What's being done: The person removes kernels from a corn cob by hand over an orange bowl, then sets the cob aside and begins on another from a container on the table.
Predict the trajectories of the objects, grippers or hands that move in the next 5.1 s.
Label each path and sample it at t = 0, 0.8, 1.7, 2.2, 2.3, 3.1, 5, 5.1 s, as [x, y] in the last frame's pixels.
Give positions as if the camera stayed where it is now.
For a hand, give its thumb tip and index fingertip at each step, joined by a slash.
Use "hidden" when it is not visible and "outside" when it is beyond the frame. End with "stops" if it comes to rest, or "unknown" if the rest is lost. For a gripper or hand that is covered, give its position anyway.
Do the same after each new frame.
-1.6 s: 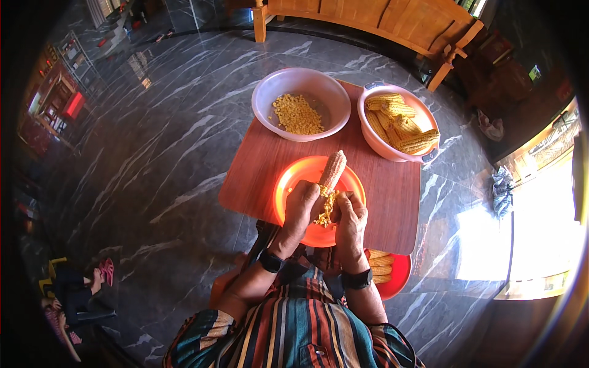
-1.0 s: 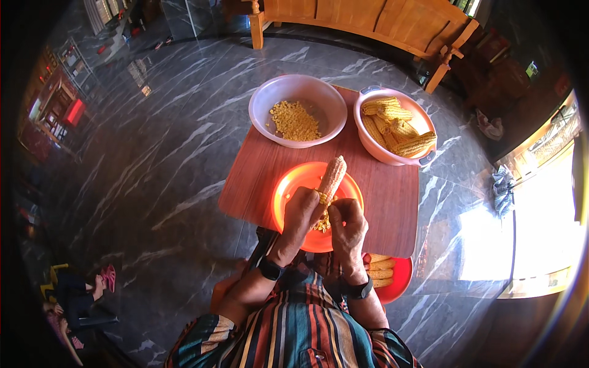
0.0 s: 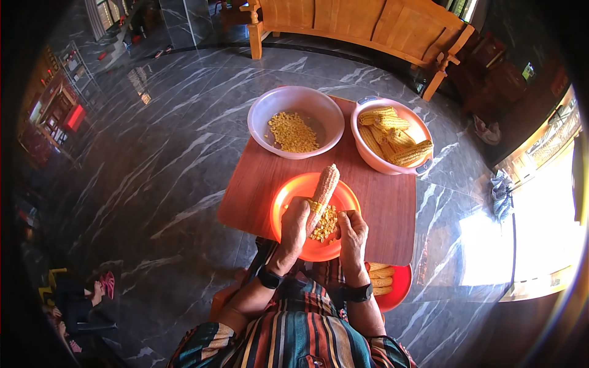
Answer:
mostly shelled corn cob: [323, 193] [337, 199] [333, 197] [332, 194] [331, 193] [335, 199] [330, 194] [326, 193]
left hand: [306, 203]/[312, 208] [325, 212]/[328, 210] [322, 211]/[322, 208] [320, 210]/[320, 209] [318, 208]/[318, 207] [322, 213]/[324, 210] [316, 206]/[318, 206] [309, 201]/[315, 202]

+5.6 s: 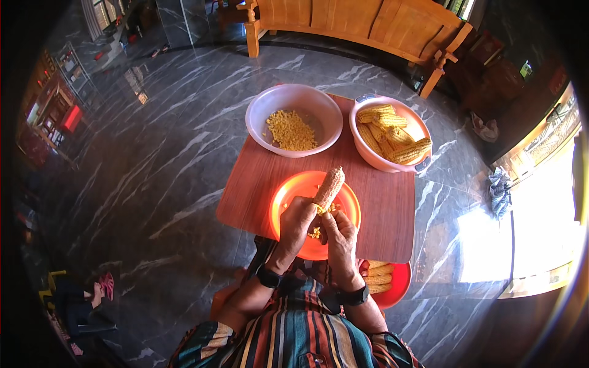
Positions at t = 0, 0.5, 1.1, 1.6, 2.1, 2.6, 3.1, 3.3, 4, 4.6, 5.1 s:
right hand: [328, 213]/[322, 221] [327, 219]/[330, 217] [334, 212]/[336, 215] [325, 207]/[326, 207] [330, 203]/[325, 208] [337, 202]/[336, 205] [329, 208]/[329, 207] [331, 204]/[331, 207] [334, 205]/[328, 215] [321, 210]/[326, 211] [330, 206]/[334, 204]

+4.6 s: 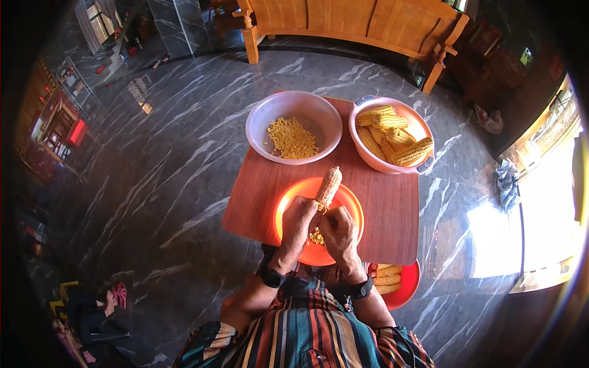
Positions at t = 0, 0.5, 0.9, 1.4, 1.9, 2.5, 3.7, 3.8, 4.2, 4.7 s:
right hand: [323, 217]/[328, 218] [331, 213]/[335, 211] [334, 214]/[334, 214] [337, 209]/[332, 213] [335, 216]/[338, 215] [328, 211]/[327, 216] [341, 212]/[343, 210] [335, 214]/[336, 212] [336, 214]/[334, 218] [344, 212]/[335, 225]

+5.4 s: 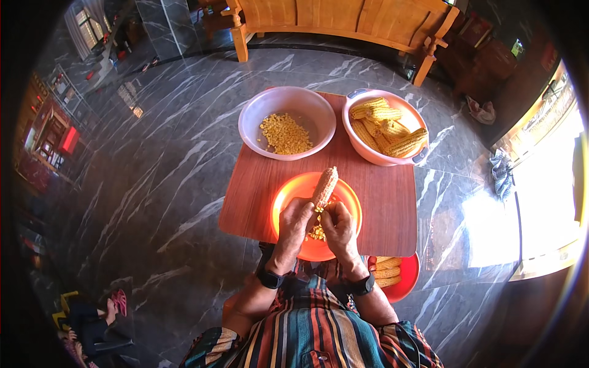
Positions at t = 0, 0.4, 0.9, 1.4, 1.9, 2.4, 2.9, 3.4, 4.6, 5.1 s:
left hand: [310, 203]/[314, 204] [306, 202]/[310, 204] [316, 209]/[317, 206] [315, 210]/[317, 207] [319, 208]/[318, 201] [319, 210]/[318, 206] [311, 205]/[314, 205] [316, 207]/[318, 204] [320, 212]/[322, 208] [307, 204]/[317, 205]
right hand: [322, 212]/[325, 215] [328, 214]/[334, 214] [330, 215]/[330, 216] [335, 212]/[332, 220] [325, 211]/[328, 213] [331, 209]/[329, 214] [332, 213]/[334, 215] [330, 213]/[330, 212] [332, 215]/[325, 223] [338, 214]/[332, 224]

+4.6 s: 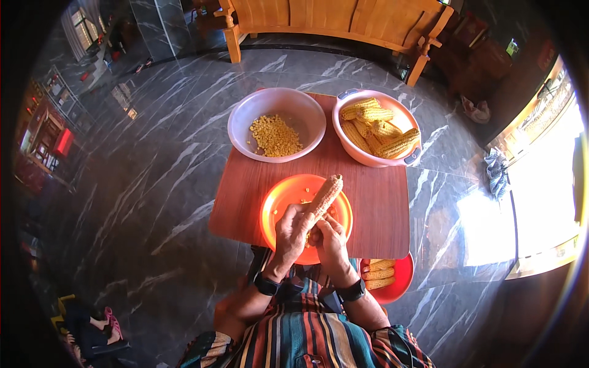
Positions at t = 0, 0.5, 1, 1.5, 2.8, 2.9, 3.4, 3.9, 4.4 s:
mostly shelled corn cob: [322, 201] [312, 201] [309, 201] [318, 204] [368, 214] [370, 214] [373, 215] [369, 216] [366, 216]
left hand: [309, 214]/[312, 210] [297, 207]/[307, 207] [294, 206]/[302, 204] [302, 210]/[309, 208] [312, 217]/[309, 213] stops
right hand: [323, 217]/[315, 225] [329, 216]/[322, 227] [308, 233]/[305, 234] [308, 238]/[306, 235] [353, 234]/[349, 237] [354, 234]/[350, 237] [358, 232]/[354, 237] [353, 234]/[350, 237] [352, 233]/[348, 237]

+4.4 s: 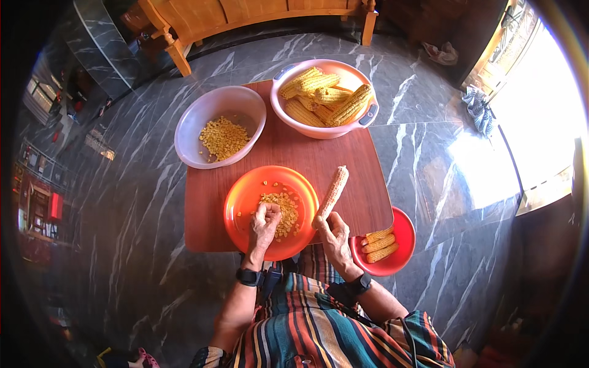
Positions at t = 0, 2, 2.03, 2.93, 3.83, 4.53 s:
mostly shelled corn cob: [331, 195] [392, 241] [392, 241] hidden hidden hidden
full yellow ear of corn: [349, 105] [349, 105] [349, 105] [349, 105] [356, 110] [317, 117]
left hand: [279, 213]/[276, 210] [279, 203]/[277, 202] [280, 204]/[278, 202] [285, 206]/[283, 205] [287, 209]/[286, 207] [267, 199]/[272, 198]
right hand: [319, 218]/[319, 222] [393, 243]/[391, 249] [394, 244]/[391, 250] [353, 167]/[350, 168] [359, 95]/[381, 96] [336, 108]/[349, 91]

